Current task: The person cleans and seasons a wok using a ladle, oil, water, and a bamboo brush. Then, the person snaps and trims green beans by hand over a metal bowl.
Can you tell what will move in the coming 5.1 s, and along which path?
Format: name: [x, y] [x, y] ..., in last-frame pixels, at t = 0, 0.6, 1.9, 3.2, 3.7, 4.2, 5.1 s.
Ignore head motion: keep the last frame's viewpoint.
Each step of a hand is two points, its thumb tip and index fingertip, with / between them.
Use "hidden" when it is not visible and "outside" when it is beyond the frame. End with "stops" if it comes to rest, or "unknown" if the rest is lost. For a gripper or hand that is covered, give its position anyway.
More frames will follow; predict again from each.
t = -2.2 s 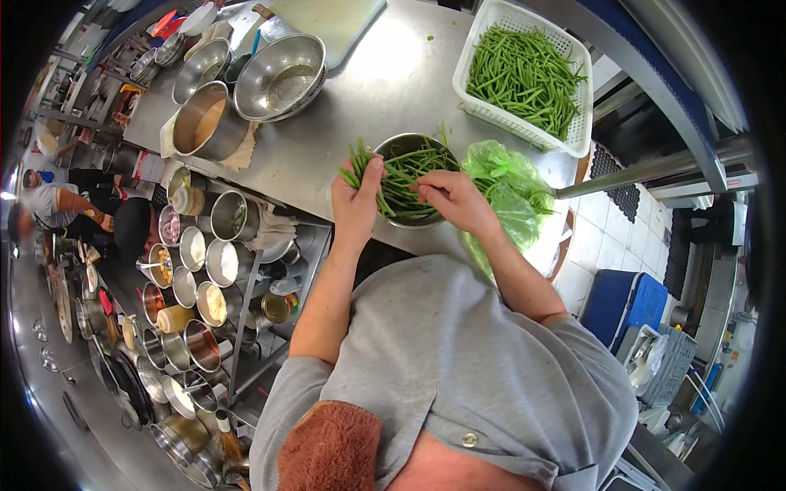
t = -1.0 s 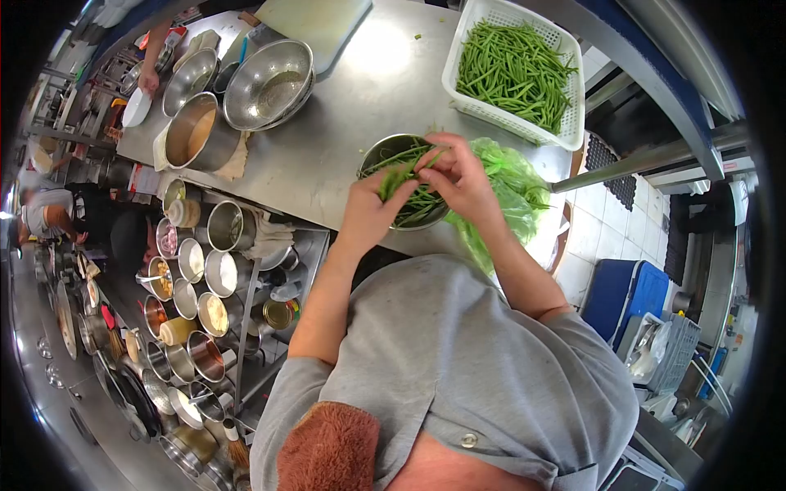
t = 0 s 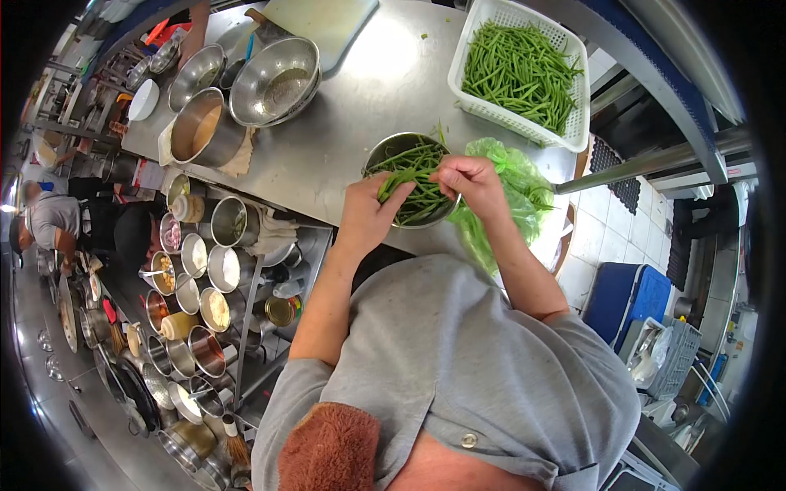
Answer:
bunch of green beans: [394, 184] [377, 172] [398, 201] [401, 188] [390, 183] [373, 174] [337, 176]
left hand: [411, 187]/[404, 182] [400, 174]/[396, 182] [407, 209]/[401, 212] [409, 192]/[410, 178] [400, 183]/[397, 177] [394, 172]/[397, 169] [356, 168]/[358, 182]
right hand: [441, 169]/[436, 179] [431, 169]/[426, 158] [429, 191]/[429, 184] [427, 182]/[427, 175] [437, 174]/[428, 169] [421, 184]/[417, 180] [399, 192]/[402, 185]

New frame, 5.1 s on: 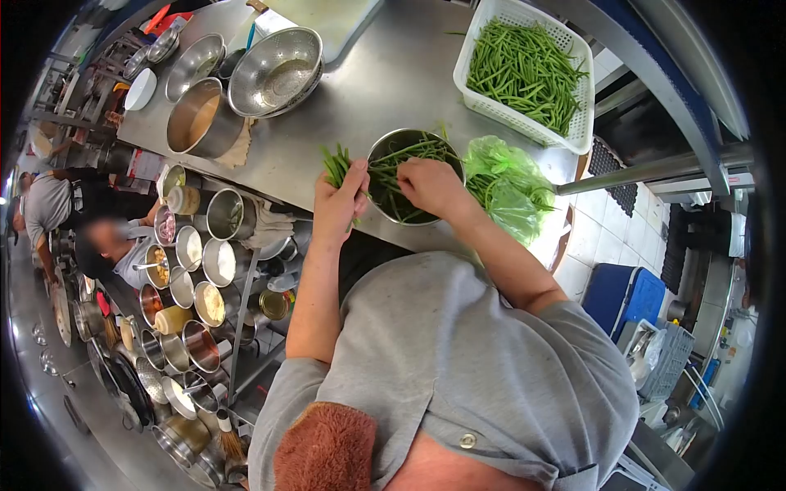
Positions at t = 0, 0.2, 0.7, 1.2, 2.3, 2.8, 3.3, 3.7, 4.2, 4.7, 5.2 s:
bunch of green beans: [339, 171] [345, 170] [344, 172] [353, 174] [369, 175] [358, 168] [398, 187] [401, 188] [355, 167] [389, 169] [406, 174]
left hand: [359, 163]/[360, 177] [366, 164]/[368, 178] [368, 167]/[367, 172] [379, 170]/[380, 169] [394, 165]/[397, 165] [374, 152]/[384, 158] [406, 188]/[401, 177] [416, 190]/[409, 187] [380, 166]/[378, 176] [407, 169]/[399, 160] [420, 174]/[417, 165]
right hand: [400, 188]/[404, 181] [406, 189]/[407, 186] [421, 190]/[421, 187] [429, 179]/[429, 175] [428, 172]/[421, 176] [433, 171]/[426, 174] [429, 181]/[421, 173] [432, 182]/[426, 183] [429, 158]/[414, 148] [439, 157]/[430, 151] [464, 167]/[461, 159]

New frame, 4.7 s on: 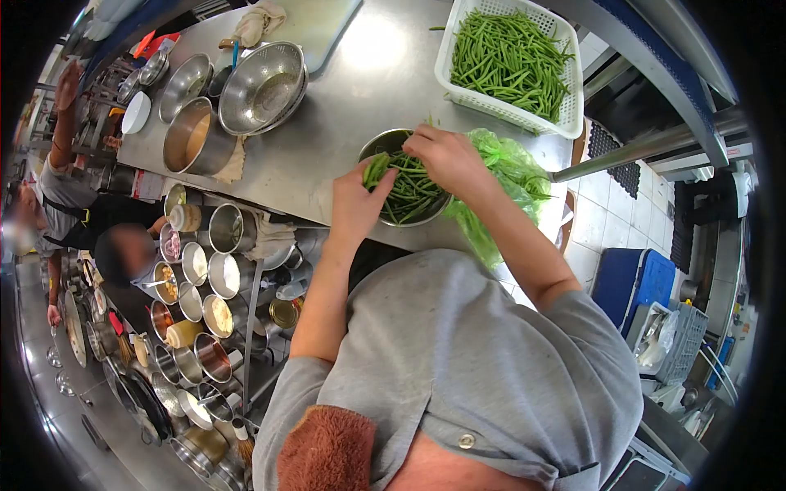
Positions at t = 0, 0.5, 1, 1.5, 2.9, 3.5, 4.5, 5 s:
bunch of green beans: [375, 172] [393, 175] [394, 180] [351, 164] [347, 170] [331, 173] [375, 176] [338, 174]
left hand: [392, 170]/[385, 162] [406, 174]/[403, 166] [407, 178]/[404, 168] [377, 154]/[380, 149] [358, 156]/[368, 168] [345, 157]/[351, 177] [394, 172]/[392, 162] [359, 163]/[362, 159]
right hand: [424, 155]/[415, 151] [447, 163]/[444, 156] [445, 173]/[443, 169] [419, 166]/[414, 154] [434, 143]/[421, 150] [404, 173]/[397, 166] [408, 167]/[404, 157] [405, 181]/[400, 177]

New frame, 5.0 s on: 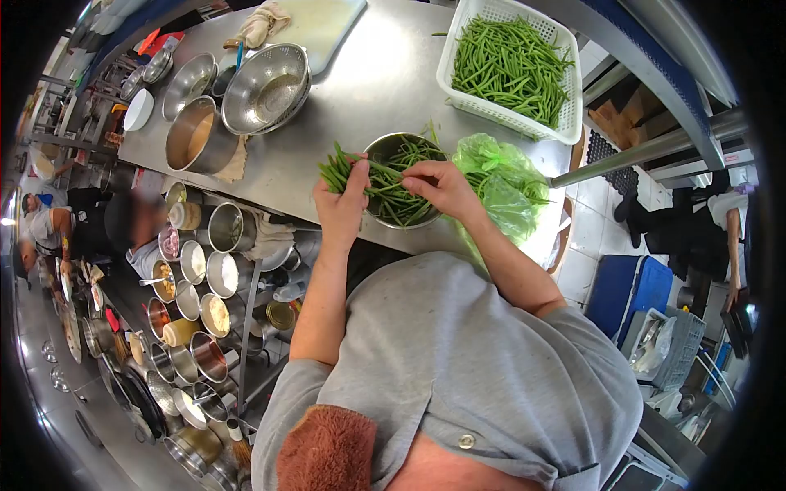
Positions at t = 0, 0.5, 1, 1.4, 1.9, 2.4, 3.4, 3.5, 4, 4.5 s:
bunch of green beans: [340, 174] [337, 172] [328, 173] [334, 173] [336, 173] [377, 179] [324, 174] [322, 174] [325, 180] [377, 181]
left hand: [361, 163]/[364, 160] [357, 160]/[362, 160] [338, 158]/[348, 165] [344, 158]/[352, 167] [351, 160]/[360, 171] [393, 184]/[389, 180] [332, 156]/[347, 164] [326, 155]/[341, 163] [326, 158]/[338, 166] [381, 186]/[376, 168]
right hand: [406, 183]/[401, 179] [418, 176]/[414, 182] [427, 160]/[421, 157] [408, 190]/[403, 186] [416, 178]/[408, 180] [413, 178]/[403, 170] [393, 177]/[378, 159] [390, 188]/[377, 176] [403, 157]/[393, 144] [418, 169]/[414, 163]

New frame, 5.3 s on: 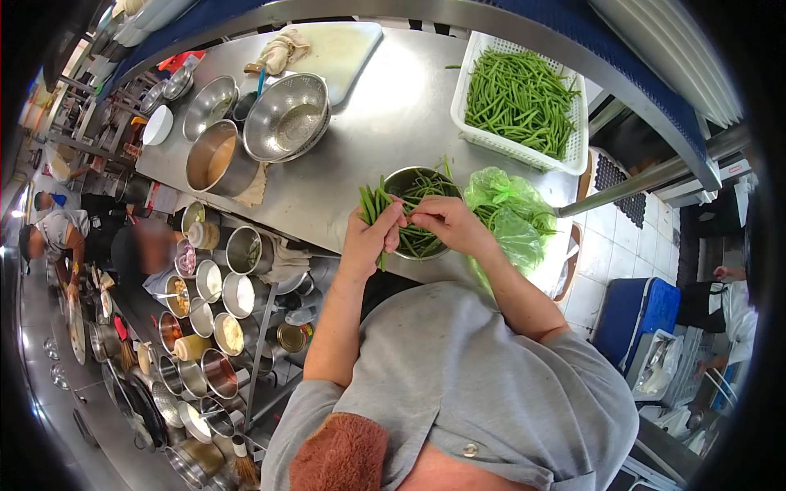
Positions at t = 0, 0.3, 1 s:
bunch of green beans: [375, 211] [381, 212] [345, 214]
left hand: [396, 206]/[398, 204] [400, 208]/[402, 209] [361, 198]/[359, 198]
right hand: [416, 220]/[415, 220] [415, 224]/[413, 222] [405, 216]/[401, 201]

